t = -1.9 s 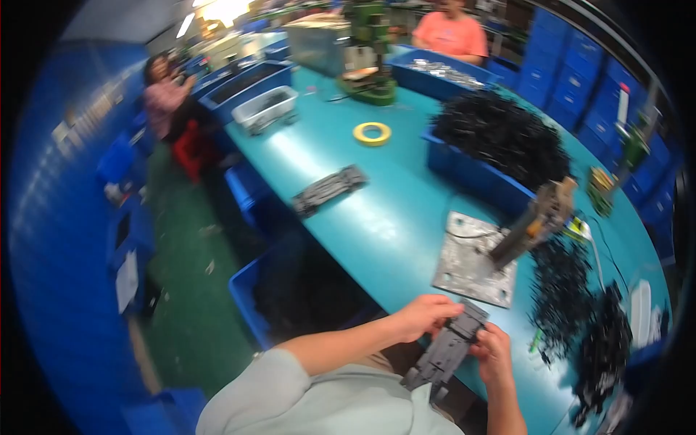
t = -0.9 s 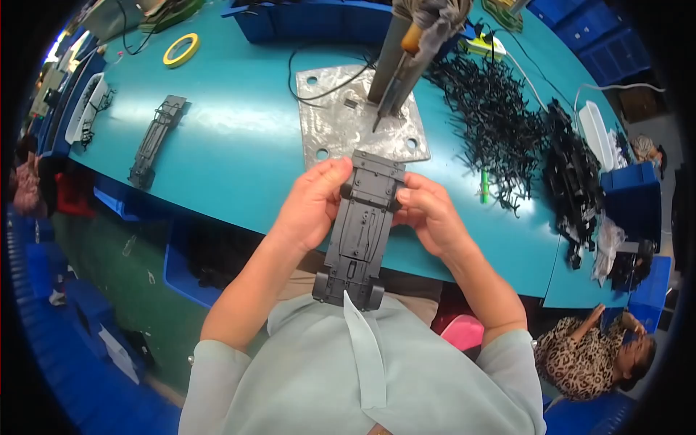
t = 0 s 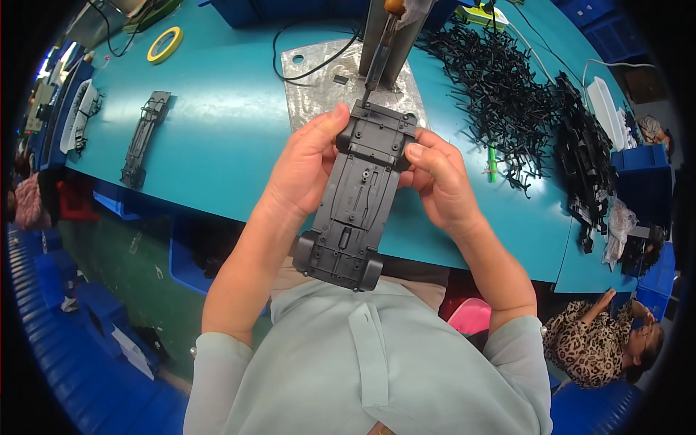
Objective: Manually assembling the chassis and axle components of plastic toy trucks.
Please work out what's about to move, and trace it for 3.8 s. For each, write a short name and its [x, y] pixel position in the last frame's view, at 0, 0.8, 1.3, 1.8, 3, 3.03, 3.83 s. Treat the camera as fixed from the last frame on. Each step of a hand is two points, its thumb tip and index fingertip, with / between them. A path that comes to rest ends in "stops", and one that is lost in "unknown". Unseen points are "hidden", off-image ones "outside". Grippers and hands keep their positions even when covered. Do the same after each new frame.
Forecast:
left hand: [337, 105]/[362, 123] [338, 98]/[364, 117] [337, 106]/[366, 122] [339, 102]/[368, 118] [335, 102]/[367, 122] [335, 102]/[367, 121] [317, 118]/[346, 125]
right hand: [411, 143]/[390, 141] [414, 131]/[391, 132] [415, 137]/[393, 138] [416, 130]/[391, 132] [417, 129]/[394, 137] [418, 128]/[394, 137] [399, 132]/[375, 142]

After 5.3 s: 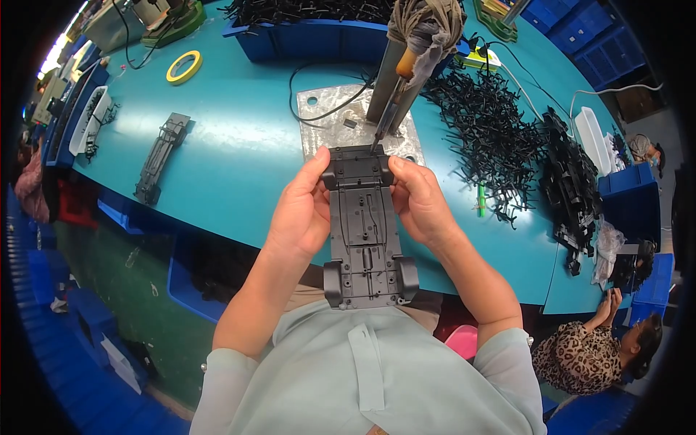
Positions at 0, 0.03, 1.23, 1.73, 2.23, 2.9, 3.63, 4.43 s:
black toy truck chassis with fitted parts: [364, 226] [364, 226] [366, 226] [352, 235] [335, 261] [230, 209] [170, 149] [174, 160]
black toy truck chassis: hidden hidden hidden hidden hidden hidden [566, 182] [530, 187]
left hand: [317, 151]/[344, 158] [317, 151]/[344, 158] [323, 148]/[342, 155] [314, 167]/[330, 176] [322, 203]/[326, 214] [214, 158]/[213, 172] [175, 131]/[171, 123] [394, 264]/[402, 224]
right hand: [394, 158]/[371, 171] [394, 159]/[370, 170] [397, 160]/[371, 170] [381, 177]/[358, 181] [361, 207]/[352, 214] [300, 225]/[293, 209] [565, 145]/[571, 143] [589, 168]/[578, 180]

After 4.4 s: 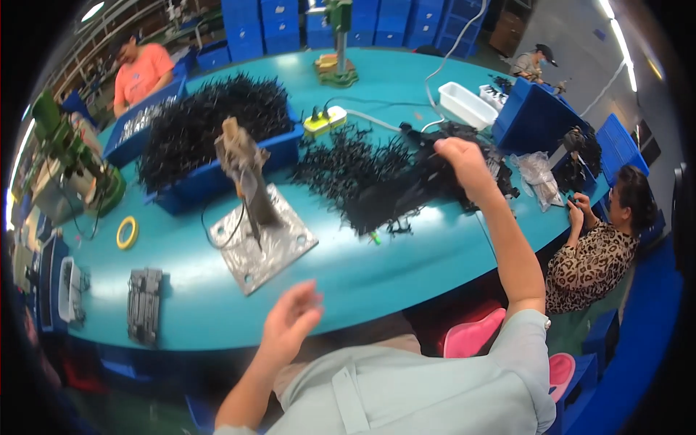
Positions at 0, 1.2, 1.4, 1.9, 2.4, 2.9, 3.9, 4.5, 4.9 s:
black toy truck chassis: [400, 196] [320, 311] [319, 311] [318, 310] [313, 312] [308, 309] [311, 297] [309, 310] [307, 310]
small black plastic axle part: hidden hidden [365, 173] [343, 224] [344, 256] [343, 257] hidden hidden hidden
left hand: [317, 316]/[311, 286] [310, 327]/[315, 315] [307, 328]/[313, 316] [309, 327]/[313, 318] [306, 332]/[310, 325] [303, 330]/[304, 324] [315, 325]/[319, 315] [302, 330]/[300, 323] [299, 329]/[295, 325]
right hand: [438, 142]/[438, 158] [376, 176]/[374, 167] [379, 171]/[370, 166] [356, 225]/[346, 221] [361, 248]/[350, 238] [361, 252]/[345, 248] [200, 385]/[193, 383] [393, 172]/[392, 167] [374, 158]/[375, 153]

